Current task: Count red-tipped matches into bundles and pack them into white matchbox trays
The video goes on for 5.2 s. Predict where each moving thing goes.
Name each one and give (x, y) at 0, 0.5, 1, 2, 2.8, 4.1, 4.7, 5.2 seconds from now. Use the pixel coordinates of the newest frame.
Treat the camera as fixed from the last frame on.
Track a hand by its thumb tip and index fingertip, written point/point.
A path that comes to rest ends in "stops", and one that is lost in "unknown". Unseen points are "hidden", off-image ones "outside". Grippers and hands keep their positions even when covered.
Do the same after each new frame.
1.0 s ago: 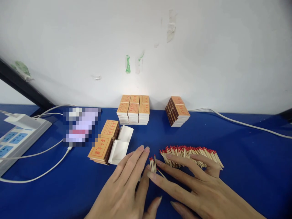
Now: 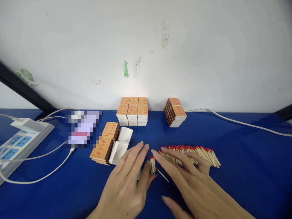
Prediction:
single red-tipped match: (163, 175) (163, 175) (163, 175) (163, 175) (161, 168) (164, 177) (165, 180) (165, 175)
left hand: (152, 171)/(152, 161) (151, 169)/(151, 161) (152, 170)/(152, 161) (152, 176)/(152, 166) (152, 179)/(153, 168) stops
right hand: (166, 185)/(154, 156) (170, 181)/(153, 151) (172, 184)/(156, 156) (178, 185)/(159, 156) (185, 189)/(163, 163) (188, 201)/(166, 184) (176, 177)/(161, 173) (175, 177)/(172, 190)

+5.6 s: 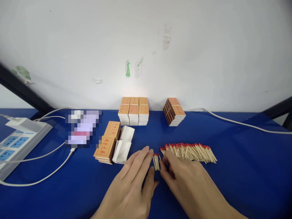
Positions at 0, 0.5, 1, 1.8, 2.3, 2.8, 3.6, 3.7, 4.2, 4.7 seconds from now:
small bundle of red-tipped matches: (156, 162) (156, 162) (157, 161) (156, 158) (155, 154) stops
left hand: (154, 177)/(154, 167) (154, 177)/(155, 165) (155, 180)/(158, 165) (171, 198)/(162, 160) (172, 196)/(159, 156) (170, 198)/(155, 159) (168, 190)/(154, 155) (168, 190)/(155, 155) (166, 188)/(156, 153) (169, 195)/(156, 155)
right hand: (167, 161)/(166, 170) (164, 160)/(164, 170) (169, 165)/(166, 170) (175, 178)/(166, 167) (175, 172)/(166, 159) (174, 174)/(167, 157) (177, 173)/(166, 157) stops

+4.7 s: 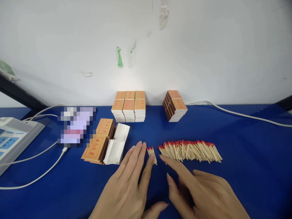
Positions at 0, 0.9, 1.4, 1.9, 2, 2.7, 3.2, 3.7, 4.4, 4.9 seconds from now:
left hand: (166, 199)/(153, 155) (164, 196)/(156, 164) (160, 191)/(154, 162) (168, 202)/(161, 167) (170, 207)/(162, 166) (170, 209)/(159, 162) (165, 202)/(160, 165) (168, 205)/(158, 163) (167, 201)/(155, 158) (168, 206)/(154, 157)
right hand: (174, 175)/(164, 158) (172, 178)/(161, 151) (169, 181)/(160, 155) (175, 174)/(166, 162) (174, 174)/(166, 161) (174, 176)/(157, 156) (179, 173)/(160, 152) (175, 178)/(161, 154) (178, 180)/(162, 152) (178, 181)/(160, 154)

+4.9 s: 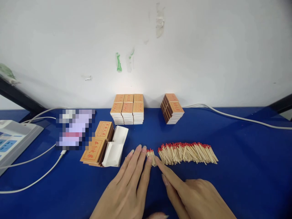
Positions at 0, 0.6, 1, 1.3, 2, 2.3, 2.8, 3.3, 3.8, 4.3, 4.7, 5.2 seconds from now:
left hand: (166, 208)/(152, 159) (167, 207)/(151, 160) (166, 207)/(151, 160) (166, 210)/(151, 161) (166, 209)/(151, 161) (165, 207)/(151, 160) (163, 203)/(159, 172) (167, 210)/(161, 163) (166, 209)/(159, 164) (165, 206)/(159, 165) (164, 205)/(160, 167) (160, 202)/(159, 164)
right hand: (176, 182)/(158, 156) (168, 180)/(160, 152) (169, 181)/(162, 149) (166, 183)/(160, 154) (166, 184)/(159, 157) (166, 181)/(159, 153) (172, 178)/(161, 149) (168, 181)/(160, 151) (167, 179)/(159, 151) (171, 178)/(158, 148) (168, 180)/(159, 151) (167, 180)/(156, 151)

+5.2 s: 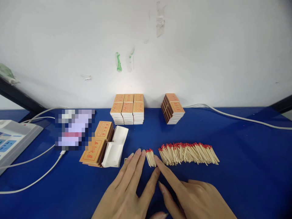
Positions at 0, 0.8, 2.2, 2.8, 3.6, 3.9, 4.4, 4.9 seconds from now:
left hand: (160, 204)/(159, 165) (163, 207)/(159, 174) (161, 201)/(157, 182) (161, 205)/(157, 184) (158, 203)/(156, 184) (161, 202)/(158, 181) stops
right hand: (167, 182)/(156, 152) (170, 183)/(157, 155) (170, 184)/(159, 156) (169, 183)/(160, 155) (169, 185)/(157, 158) stops

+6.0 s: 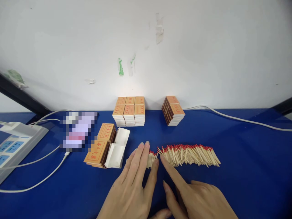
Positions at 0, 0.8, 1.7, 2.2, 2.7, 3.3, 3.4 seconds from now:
left hand: (168, 202)/(159, 157) (171, 203)/(157, 160) (163, 203)/(153, 171) (155, 192)/(145, 160) (159, 195)/(145, 159) stops
right hand: (171, 181)/(163, 152) (168, 182)/(157, 153) (168, 181)/(158, 153) (167, 183)/(158, 157) (168, 184)/(156, 157) stops

